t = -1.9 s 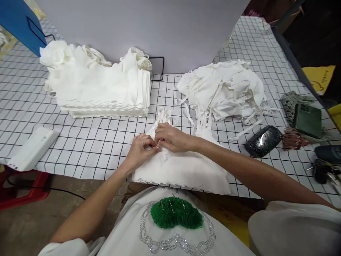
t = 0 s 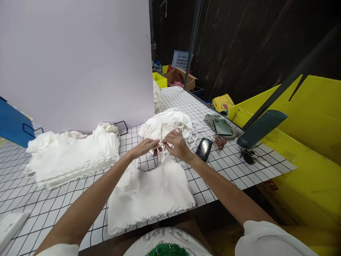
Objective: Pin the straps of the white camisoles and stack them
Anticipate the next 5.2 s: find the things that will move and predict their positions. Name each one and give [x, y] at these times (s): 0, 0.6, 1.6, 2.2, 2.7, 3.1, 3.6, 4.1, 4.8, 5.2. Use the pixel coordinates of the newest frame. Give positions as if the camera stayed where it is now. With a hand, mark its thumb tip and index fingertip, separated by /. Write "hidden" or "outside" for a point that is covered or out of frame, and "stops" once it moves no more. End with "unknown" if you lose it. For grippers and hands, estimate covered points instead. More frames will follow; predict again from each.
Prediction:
left hand: [163, 139]/[162, 151] [156, 168]/[155, 174] [158, 172]/[156, 171] [160, 178]/[159, 178] [160, 179]/[156, 182] [160, 179]/[155, 182] [150, 184]/[152, 174] [142, 202]/[139, 182] [111, 177]/[112, 169] [138, 160]/[141, 157]
right hand: [164, 142]/[162, 145] [169, 147]/[166, 148] [158, 165]/[158, 167] [162, 170]/[164, 174] [159, 173]/[161, 177] [153, 153]/[158, 154] [164, 152]/[163, 154] [184, 181]/[186, 183] [184, 148]/[182, 145] [153, 121]/[155, 122]

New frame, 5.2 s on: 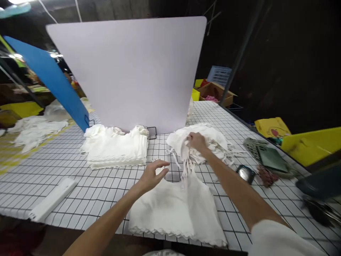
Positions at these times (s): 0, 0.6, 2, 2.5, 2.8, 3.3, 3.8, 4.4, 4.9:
white camisole: [191, 142] [205, 100] [168, 145] [150, 162] [150, 163] [145, 151] [118, 148] [155, 136] [173, 152]
left hand: [168, 165]/[171, 163] [179, 119]/[173, 101] [156, 148]/[155, 140] [141, 122]/[146, 133] [166, 137]/[155, 145] [140, 113]/[134, 121] [135, 101]/[130, 107] [148, 101]/[143, 109] [136, 101]/[148, 117]
right hand: [185, 131]/[187, 132] [201, 67]/[201, 68] [153, 120]/[158, 122] [151, 159]/[147, 148] [169, 139]/[158, 136] [177, 150]/[179, 146] [171, 122]/[171, 120] [171, 116]/[162, 126] [148, 117]/[143, 120]

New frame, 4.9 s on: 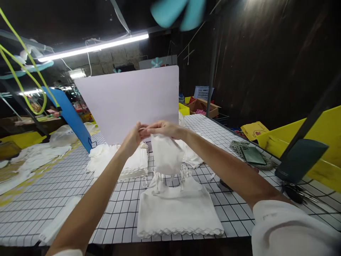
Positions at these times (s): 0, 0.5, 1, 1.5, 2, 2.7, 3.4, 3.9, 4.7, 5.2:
white camisole: [166, 154] [168, 154] [161, 140] [164, 123] [173, 173] [174, 202] [173, 203] stops
left hand: [140, 123]/[148, 132] [163, 138]/[165, 137] [139, 141]/[140, 144] [135, 117]/[131, 118] [148, 168]/[146, 168] [137, 216]/[150, 214] [148, 184]/[149, 182] [154, 175]/[152, 177] [154, 181]/[155, 182] [153, 181]/[154, 183]
right hand: [147, 132]/[145, 134] [159, 129]/[158, 127] [188, 99]/[191, 101] [190, 106]/[195, 106] [197, 163]/[201, 163] [215, 212]/[211, 218] [192, 189]/[186, 182] [156, 176]/[159, 181] [158, 175]/[154, 172] [162, 175]/[165, 177]

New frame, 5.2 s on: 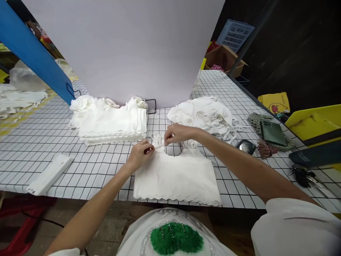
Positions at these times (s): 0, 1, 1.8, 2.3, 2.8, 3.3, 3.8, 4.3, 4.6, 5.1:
left hand: [152, 148]/[154, 150] [161, 148]/[168, 155] [162, 167]/[168, 167] [153, 155]/[157, 158] [155, 154]/[160, 161] [156, 154]/[158, 158] [147, 146]/[151, 145] [154, 152]/[158, 152] [160, 153]/[159, 154] [166, 154]/[165, 155]
right hand: [164, 145]/[168, 146] [166, 153]/[168, 158] [162, 186]/[166, 189] [165, 201]/[180, 197] [173, 178]/[168, 182] [150, 170]/[154, 172] [169, 209]/[178, 207] [161, 150]/[161, 152] [163, 151]/[168, 153] [164, 149]/[165, 143]

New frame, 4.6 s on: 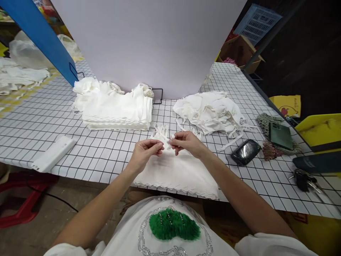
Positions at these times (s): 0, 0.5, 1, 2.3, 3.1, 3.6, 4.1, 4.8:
left hand: [165, 143]/[163, 144] [171, 145]/[169, 145] [166, 144]/[164, 146] [164, 156]/[164, 157] [164, 155]/[164, 157] [164, 155]/[162, 156] [159, 146]/[158, 140] [183, 126]/[185, 128]
right hand: [168, 141]/[172, 144] [169, 140]/[170, 134] [165, 143]/[164, 146] [166, 150]/[165, 154] [168, 150]/[171, 157] [161, 131]/[173, 133] [176, 110]/[173, 110] [192, 124]/[188, 126]

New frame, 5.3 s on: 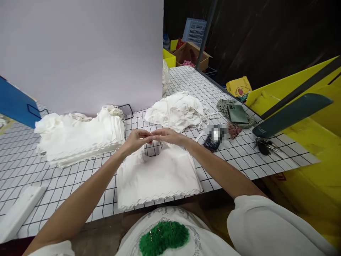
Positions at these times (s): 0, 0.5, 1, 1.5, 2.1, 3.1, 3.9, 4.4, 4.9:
left hand: [157, 138]/[154, 139] [145, 157]/[145, 162] [139, 164]/[138, 169] [154, 156]/[153, 156] [169, 163]/[167, 159] [171, 161]/[170, 164] stops
right hand: [152, 138]/[151, 141] [162, 133]/[166, 138] [164, 139]/[168, 142] [151, 156]/[152, 157] [173, 144]/[172, 144] [173, 157]/[174, 161] [173, 157]/[172, 161] [173, 157]/[174, 162] [176, 156]/[180, 163]

